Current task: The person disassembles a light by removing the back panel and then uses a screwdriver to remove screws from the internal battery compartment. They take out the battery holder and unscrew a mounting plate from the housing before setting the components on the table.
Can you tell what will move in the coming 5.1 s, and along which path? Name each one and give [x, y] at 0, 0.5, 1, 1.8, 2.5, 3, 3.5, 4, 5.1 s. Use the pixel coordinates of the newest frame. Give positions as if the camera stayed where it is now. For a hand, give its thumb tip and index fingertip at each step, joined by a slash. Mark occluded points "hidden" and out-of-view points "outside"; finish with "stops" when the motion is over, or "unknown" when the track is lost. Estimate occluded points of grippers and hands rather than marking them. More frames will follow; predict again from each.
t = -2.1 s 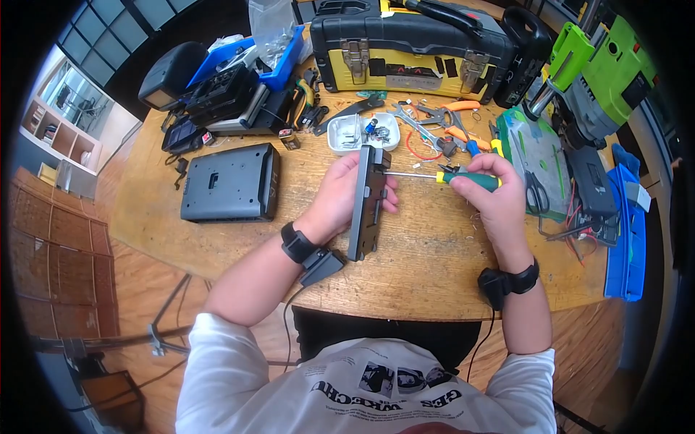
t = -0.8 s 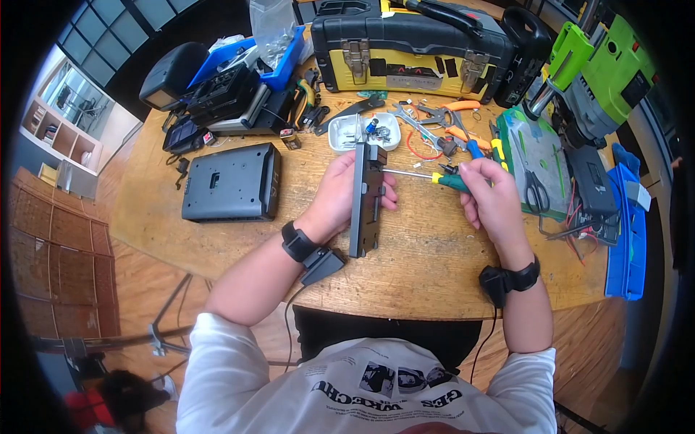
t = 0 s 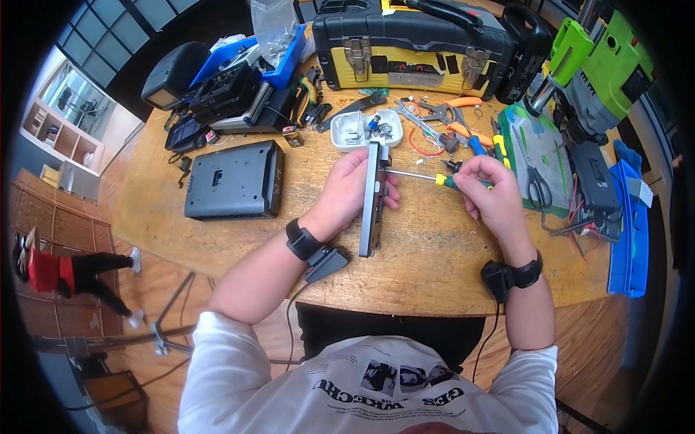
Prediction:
black plastic back panel: [374, 199] [374, 198] [376, 201] [374, 199] [374, 198] [380, 201] [385, 203] [402, 207] [368, 181]
green and yellow screwdriver: [447, 181] [448, 182] [451, 178] [449, 179] [449, 180] [453, 176] [453, 176] [454, 177] [472, 162]
left hand: [376, 151]/[391, 161] [377, 152]/[390, 162] [381, 157]/[392, 164] [379, 158]/[391, 161] [380, 158]/[391, 160] [380, 157]/[392, 166] [378, 159]/[389, 166] [379, 160]/[382, 168] [356, 138]/[363, 142]
right hand: [456, 174]/[462, 179] [455, 178]/[460, 179] [463, 169]/[468, 169] [461, 167]/[464, 166] [459, 177]/[464, 173] [464, 181]/[470, 172] [465, 179]/[471, 172] [466, 178]/[473, 172] [481, 165]/[490, 157]

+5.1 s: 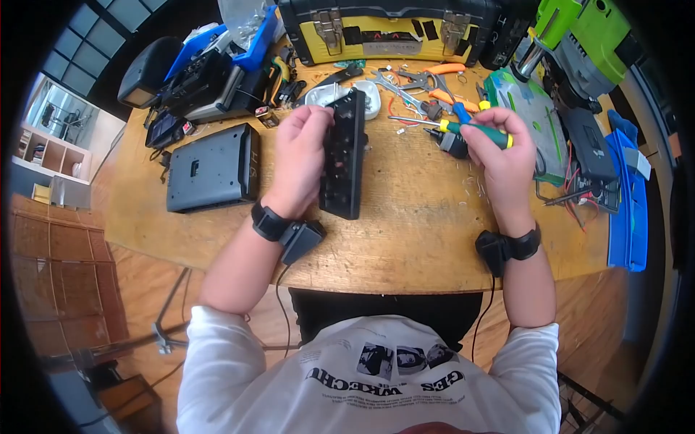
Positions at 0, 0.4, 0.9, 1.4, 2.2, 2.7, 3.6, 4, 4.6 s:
black plastic back panel: [344, 155] [341, 155] [311, 195] [334, 202] [352, 208] stops
green and yellow screwdriver: [456, 128] [473, 115] [486, 139] [489, 154] [470, 148] [397, 128] [383, 118] [414, 119] [410, 131]
left hand: [328, 111]/[336, 115] [326, 108]/[335, 116] [297, 153]/[294, 165] [318, 163]/[312, 168] [323, 125]/[324, 132] [326, 133]/[328, 129] [326, 135]/[330, 132] [333, 148]/[337, 150] [335, 159]/[340, 159]
right hand: [465, 130]/[475, 122] [492, 116]/[495, 105] [512, 105]/[499, 108] [482, 119]/[482, 116] [446, 148]/[447, 136] [375, 143]/[393, 127] [376, 133]/[390, 124] [402, 140]/[417, 131] [397, 145]/[410, 132]

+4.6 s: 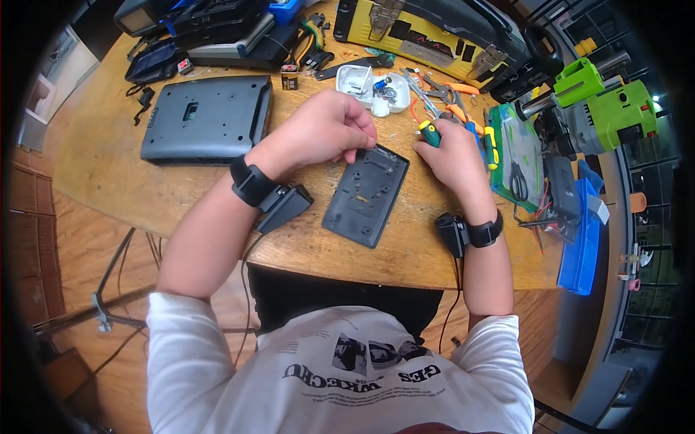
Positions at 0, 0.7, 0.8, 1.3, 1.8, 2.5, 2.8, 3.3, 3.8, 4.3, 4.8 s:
black plastic back panel: [366, 195] [366, 195] [366, 195] [366, 194] [361, 192] [368, 190] [366, 180] [341, 150] [360, 154] [360, 159] [367, 157]
green and yellow screwdriver: [432, 136] [434, 141] [433, 142] [431, 148] [432, 146] [454, 159] [459, 159] [448, 149] [441, 147] [425, 158] [424, 158]
left hand: [369, 142]/[373, 143] [368, 147]/[372, 145] [367, 147]/[368, 147] [364, 153]/[367, 151] [366, 156]/[368, 155] [385, 146]/[384, 142] [387, 129]/[388, 128] [370, 124]/[398, 137] [386, 112]/[420, 134] [390, 152]/[404, 153] [388, 137]/[410, 150]
right hand: [417, 145]/[430, 136] [426, 146]/[435, 142] [424, 150]/[429, 146] [419, 157]/[426, 153] [407, 154]/[410, 152] [434, 143]/[426, 134] [442, 134]/[439, 134] [422, 147]/[422, 142] [419, 147]/[413, 132] [416, 158]/[421, 135] [418, 158]/[423, 136]

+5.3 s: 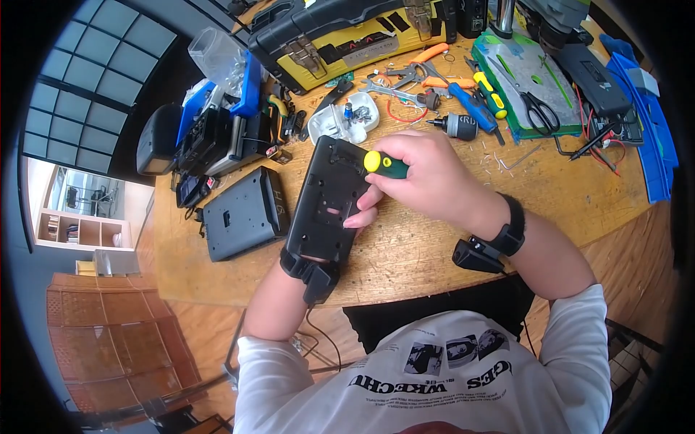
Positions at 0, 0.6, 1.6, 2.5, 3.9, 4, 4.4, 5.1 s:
black plastic back panel: [327, 200] [341, 205] [337, 209] [307, 190] [298, 188] [298, 187] [314, 185] [300, 184]
green and yellow screwdriver: [393, 167] [394, 161] [398, 154] [406, 115] [378, 131] [376, 136] [386, 160] [388, 164]
left hand: [326, 174]/[366, 163] [340, 166]/[376, 175] [336, 173]/[377, 177] [301, 158]/[331, 148] [290, 158]/[320, 147] [290, 159]/[318, 147] [300, 148]/[307, 152] [289, 155]/[317, 151]
right hand: [374, 175]/[376, 162] [373, 181]/[374, 162] [369, 184]/[379, 156] [415, 99]/[410, 90] [399, 127]/[386, 109] [394, 137]/[382, 121] [390, 173]/[376, 153] [388, 171]/[370, 157]

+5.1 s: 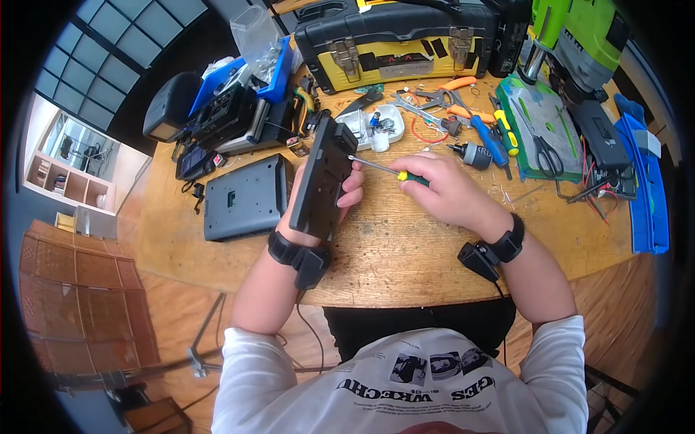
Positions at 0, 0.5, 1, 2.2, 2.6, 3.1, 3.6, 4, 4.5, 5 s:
black plastic back panel: [324, 178] [320, 177] [332, 184] [416, 206] [420, 198] [417, 199] [416, 203] [413, 207] stops
left hand: [319, 147]/[347, 150] [314, 150]/[350, 145] [335, 146]/[346, 151] [393, 137]/[378, 134] [403, 131]/[396, 131] [378, 137]/[375, 137] [392, 169]/[394, 165] [401, 175]/[407, 156] [395, 175]/[389, 145] [395, 179]/[378, 139]
right hand: [408, 183]/[394, 167] [411, 183]/[395, 167] [407, 185]/[395, 168] [439, 171]/[400, 160] [426, 173]/[406, 160] [435, 173]/[419, 165] [431, 183]/[412, 170] [427, 187]/[411, 172] stops

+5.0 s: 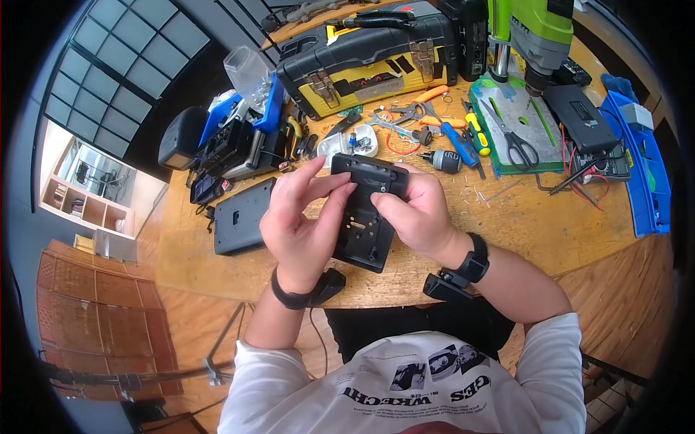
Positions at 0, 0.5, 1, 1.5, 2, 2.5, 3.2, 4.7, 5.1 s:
black plastic back panel: [366, 213] [366, 212] [366, 212] [364, 213] [365, 211] [365, 211] [366, 208] [307, 160] [297, 164]
green and yellow screwdriver: hidden hidden hidden hidden hidden hidden hidden [385, 160] [388, 144]
left hand: [347, 189]/[321, 159] [344, 188]/[314, 150] [345, 187]/[314, 147] [341, 190]/[307, 148] [350, 194]/[309, 144] [349, 184]/[318, 138] [348, 188]/[335, 149] [273, 153]/[324, 130] [260, 156]/[314, 133]
right hand: [374, 196]/[361, 181] [375, 196]/[362, 183] [375, 196]/[363, 182] [374, 196]/[363, 181] [375, 194]/[362, 180] [374, 194]/[361, 180] [376, 191]/[363, 177] [381, 168]/[371, 151] [380, 164]/[380, 163]

